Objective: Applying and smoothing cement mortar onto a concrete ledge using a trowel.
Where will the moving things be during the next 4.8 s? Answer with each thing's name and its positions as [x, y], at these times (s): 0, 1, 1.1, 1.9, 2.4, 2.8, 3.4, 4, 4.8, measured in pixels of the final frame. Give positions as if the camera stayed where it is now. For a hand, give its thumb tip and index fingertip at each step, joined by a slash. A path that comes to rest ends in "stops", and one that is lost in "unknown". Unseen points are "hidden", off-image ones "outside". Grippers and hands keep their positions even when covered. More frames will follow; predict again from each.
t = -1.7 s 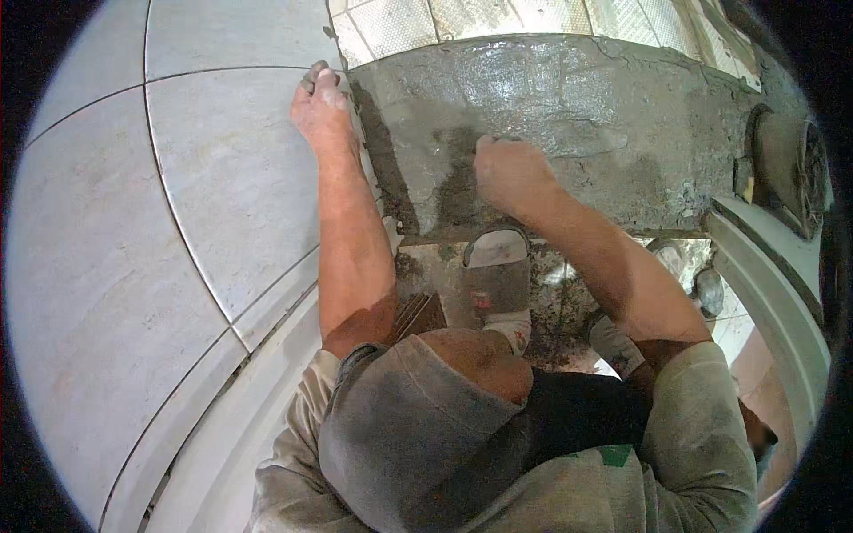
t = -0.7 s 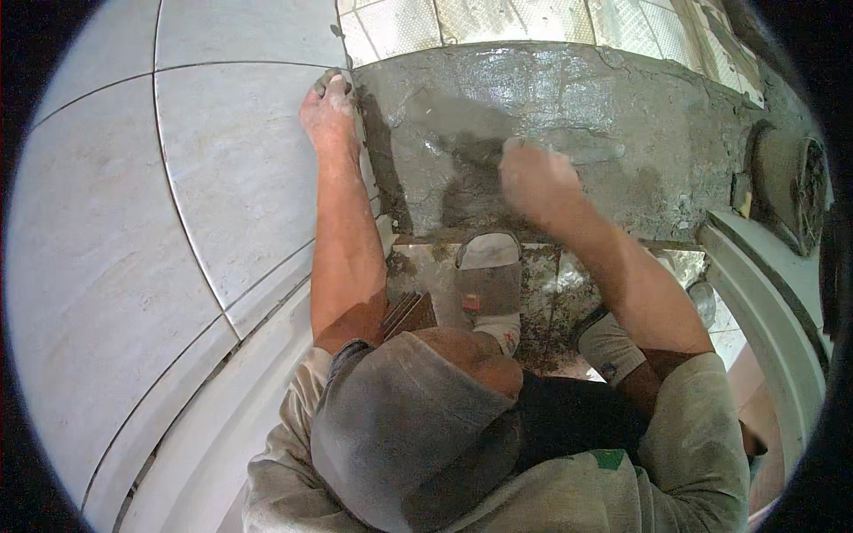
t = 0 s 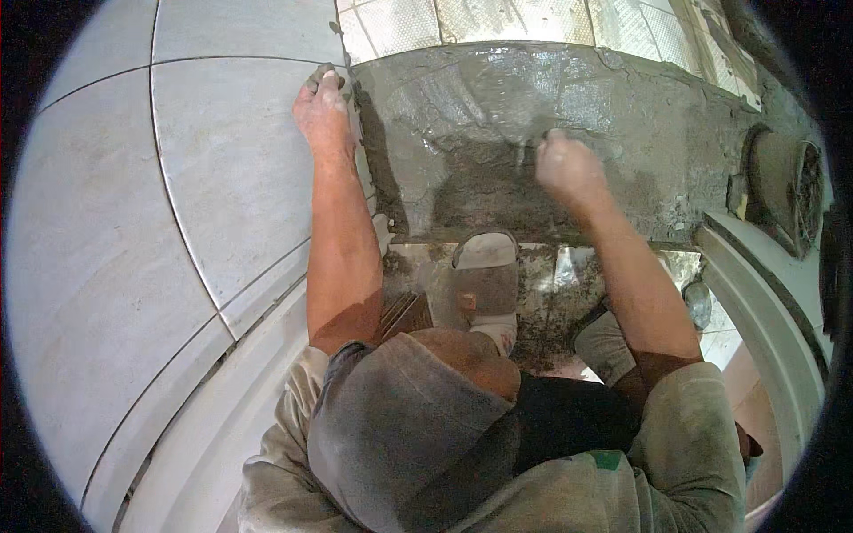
steel trowel with wooden handle: [536, 123] [595, 118] [594, 116] [639, 154] [654, 184] [649, 190] hidden hidden [646, 196]
left hand: [332, 74]/[335, 68] [396, 127]/[385, 118] [396, 124]/[386, 114] [402, 122]/[394, 114] [398, 124]/[387, 117] [402, 121]/[390, 116] [467, 104]/[454, 64] [505, 113]/[498, 87] [452, 87]/[441, 66]
right hand: [548, 148]/[555, 150] [633, 151]/[639, 146] [632, 151]/[638, 145] [659, 197]/[661, 202] [661, 221]/[664, 224] [655, 219]/[665, 215] [538, 100]/[532, 97] [556, 108]/[553, 110] unknown

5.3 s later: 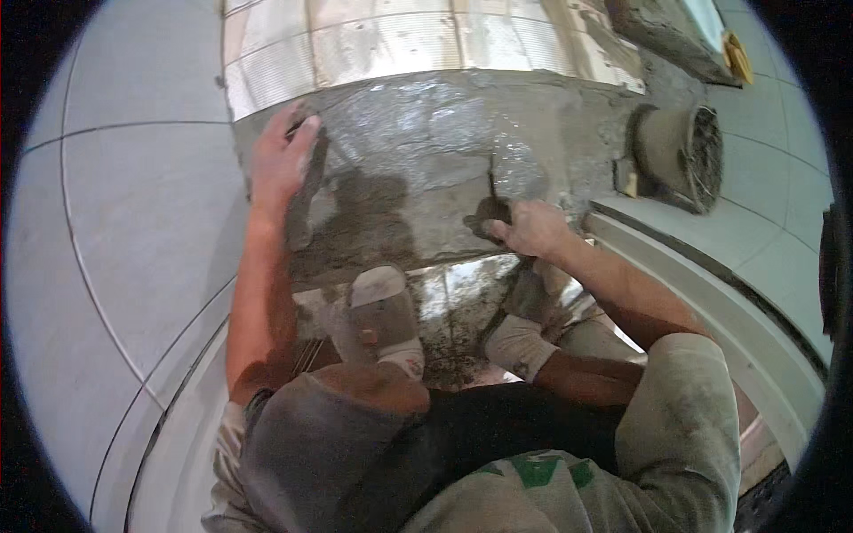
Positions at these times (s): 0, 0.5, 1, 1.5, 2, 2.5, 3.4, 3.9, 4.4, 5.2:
steel trowel with wooden handle: [517, 187] [536, 182] [342, 191] [276, 225] [314, 217] [303, 220] [427, 167] [743, 150] [709, 168] [704, 160]
left hand: [315, 120]/[299, 103] [250, 108]/[244, 103] [177, 102]/[182, 94] [171, 98]/[178, 89] [170, 105]/[181, 89] [185, 92]/[195, 80] [194, 97]/[199, 88] [209, 111]/[218, 96] [221, 153]/[226, 146] [545, 43]/[521, 33]
right hand: [488, 228]/[515, 229] [544, 230]/[549, 214] [373, 252]/[382, 249] [270, 261]/[280, 266] [306, 271]/[320, 255] [304, 270]/[318, 257] [452, 210]/[465, 195] [778, 175]/[779, 170] [731, 167]/[733, 165] [729, 155]/[732, 150]

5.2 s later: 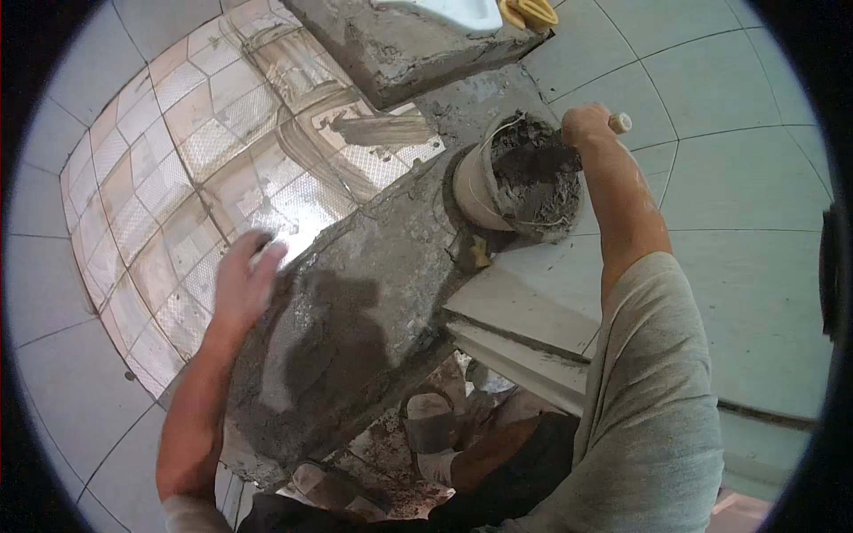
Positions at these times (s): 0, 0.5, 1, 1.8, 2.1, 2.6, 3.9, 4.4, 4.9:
steel trowel with wooden handle: [550, 157] [549, 143] [520, 131] [517, 153] [556, 153] [534, 120] [324, 368] [324, 359] [332, 349]
left hand: [277, 246]/[266, 235] [494, 179]/[451, 143] [494, 194]/[460, 155] [486, 210]/[446, 166] [336, 174]/[295, 143] [152, 321]/[158, 286] [198, 447]/[202, 438] stops
right hand: [572, 133]/[573, 122] [578, 132]/[573, 126] [535, 119]/[534, 114] [540, 152]/[541, 146] [591, 147]/[592, 140] [593, 94]/[588, 68] [376, 374]/[369, 360] [377, 367]/[373, 355] [387, 362]/[381, 349]

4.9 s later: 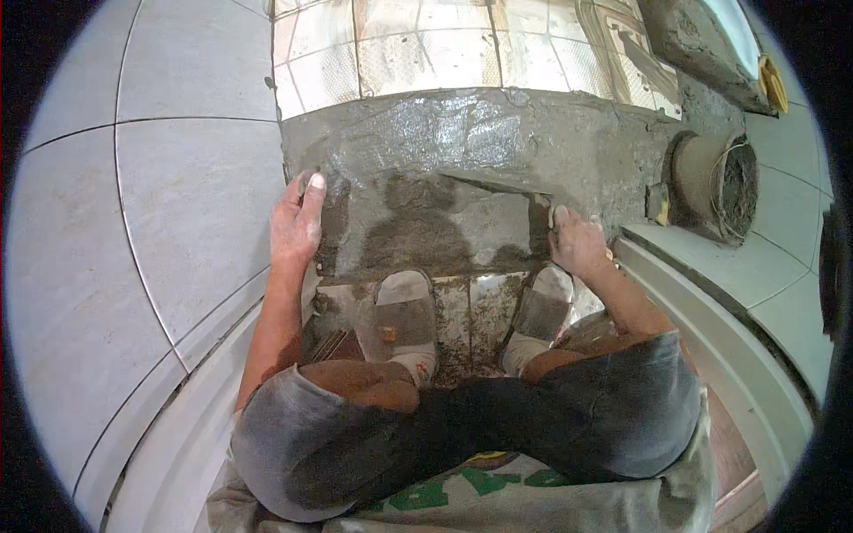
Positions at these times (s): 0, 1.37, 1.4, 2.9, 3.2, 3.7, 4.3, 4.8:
steel trowel with wooden handle: [517, 191] [500, 163] [502, 163] [512, 168] [453, 183] [490, 183] [470, 198] [479, 185]
right hand: [557, 237]/[563, 222] [539, 188]/[555, 188] [540, 188]/[556, 188] [535, 205]/[536, 211] [489, 209]/[503, 211] [516, 207]/[533, 209] [498, 226]/[515, 222] [513, 214]/[519, 211]

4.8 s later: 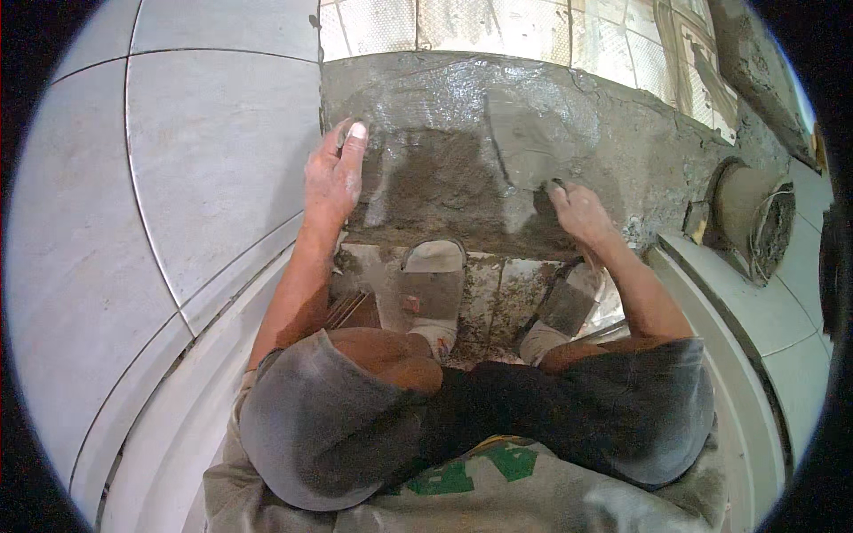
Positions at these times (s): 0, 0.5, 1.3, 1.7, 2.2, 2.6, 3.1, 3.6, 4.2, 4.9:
steel trowel with wooden handle: [528, 160] [440, 188] [514, 172] [571, 170] [598, 178] [532, 174] [561, 127] [601, 148] [470, 132] [542, 158]
left hand: [356, 130]/[350, 128] [349, 130]/[339, 126] [331, 126]/[323, 123] [340, 124]/[331, 125] [335, 121]/[329, 122] [325, 128]/[318, 130] [343, 127]/[332, 126] [342, 125]/[331, 125] [308, 120]/[304, 109] [271, 117]/[268, 102]
right hand: [558, 197]/[564, 195] [470, 209]/[485, 201] [541, 203]/[556, 203] [600, 206]/[610, 211] [622, 213]/[631, 216] [560, 188]/[567, 194] [595, 158]/[607, 162] [618, 185]/[624, 198] [509, 162]/[514, 168] [572, 187]/[581, 179]

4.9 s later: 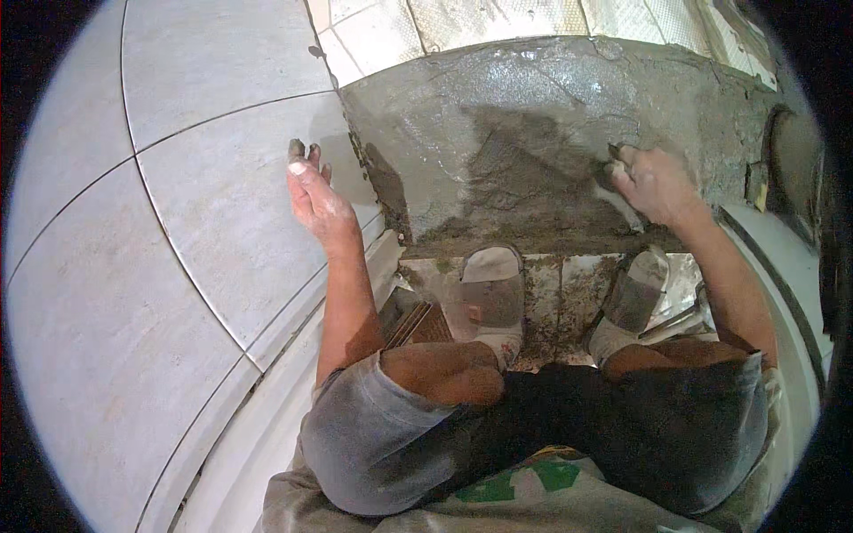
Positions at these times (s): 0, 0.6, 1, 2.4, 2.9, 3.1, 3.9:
steel trowel with wooden handle: [584, 143] [497, 110] [416, 94] [434, 100] [437, 116] [440, 124] [460, 120]
left hand: [296, 164]/[294, 145] [303, 165]/[302, 145] [318, 167]/[310, 145] [378, 158]/[353, 148] [371, 165]/[355, 161] [364, 166]/[346, 157] [336, 153]/[315, 138]
right hand: [620, 171]/[628, 158] [571, 161]/[561, 138] [485, 117]/[472, 105] [506, 127]/[498, 109] [512, 144]/[500, 127] [511, 149]/[502, 133] [528, 167]/[520, 149]

